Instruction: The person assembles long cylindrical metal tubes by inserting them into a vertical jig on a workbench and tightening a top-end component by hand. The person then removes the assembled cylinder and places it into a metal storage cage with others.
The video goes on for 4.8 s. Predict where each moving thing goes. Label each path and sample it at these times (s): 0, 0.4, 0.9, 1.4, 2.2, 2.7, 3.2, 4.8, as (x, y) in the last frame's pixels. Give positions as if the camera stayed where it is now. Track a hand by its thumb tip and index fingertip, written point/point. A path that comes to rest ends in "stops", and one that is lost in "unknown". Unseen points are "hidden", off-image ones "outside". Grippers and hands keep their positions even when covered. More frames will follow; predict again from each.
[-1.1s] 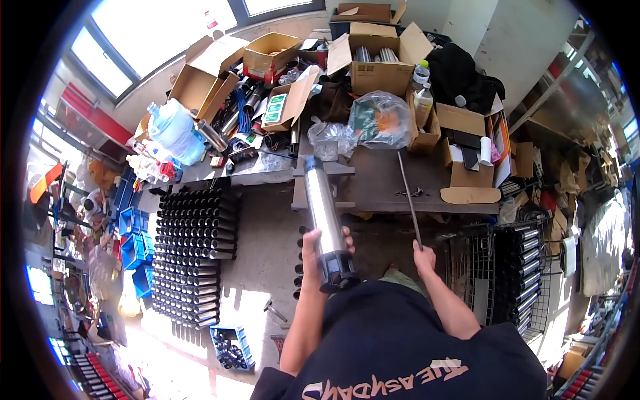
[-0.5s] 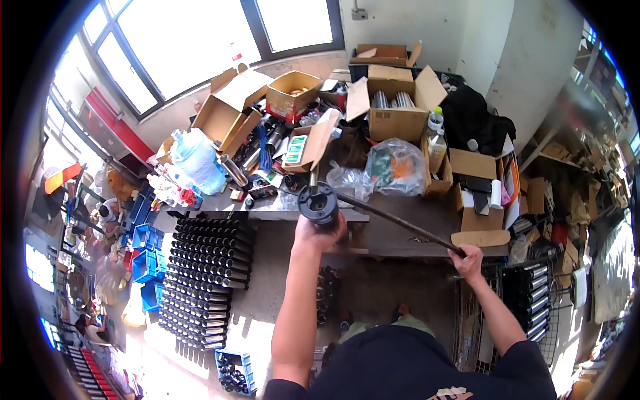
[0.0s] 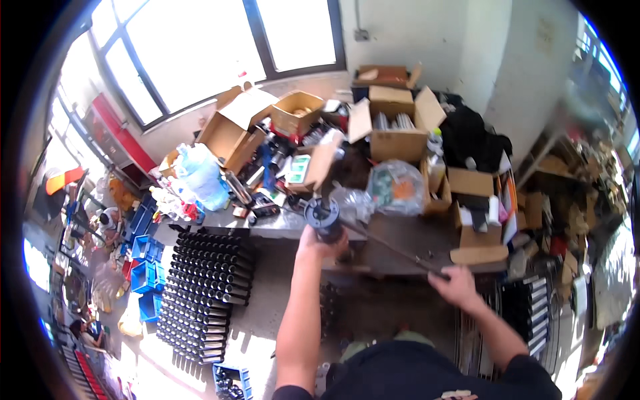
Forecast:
steel cylinder with black end caps: (326, 226) (343, 270) (340, 244) (338, 271) (359, 265) (409, 256) (369, 251) (605, 340)
long thin metal rod: (395, 248) (442, 256) (416, 254) (415, 262) stops
left hand: (314, 211)/(333, 224) (333, 265)/(353, 254) (315, 270)/(356, 256) (313, 270)/(339, 272) (345, 271)/(374, 265) (386, 267)/(422, 269) (354, 271)/(390, 273) (588, 360)/(591, 348)
right hand: (430, 276)/(440, 275) (466, 294)/(472, 299) (414, 288)/(416, 295) (428, 307)/(433, 306) (432, 333)/(429, 334) (458, 364)/(458, 368) (430, 341)/(431, 343) (546, 380)/(541, 389)

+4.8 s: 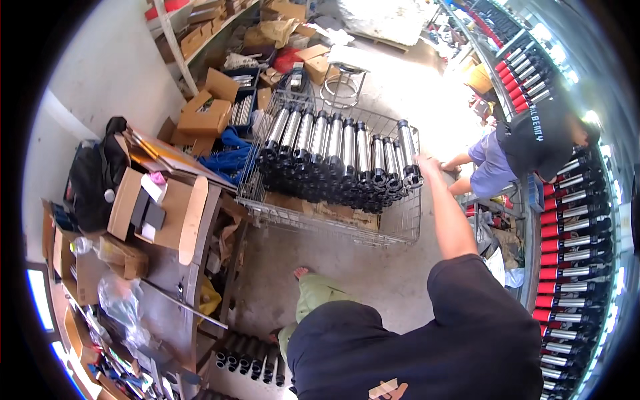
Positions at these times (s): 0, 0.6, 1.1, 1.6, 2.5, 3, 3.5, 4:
steel cylinder with black end caps: (408, 151) (323, 271) hidden hidden hidden hidden hidden hidden
long thin metal rod: (182, 303) (182, 303) (182, 303) (182, 303) (180, 284) (187, 287) (194, 321) (159, 369)
steel cylinder with black end caps: hidden hidden hidden hidden outside outside (144, 396) outside
right hand: (418, 158)/(428, 164) (351, 246)/(360, 244) (320, 271)/(328, 262) (265, 293)/(265, 283) (226, 278)/(235, 277) (234, 287)/(250, 283) (261, 323)/(274, 320) (197, 348)/(195, 341)

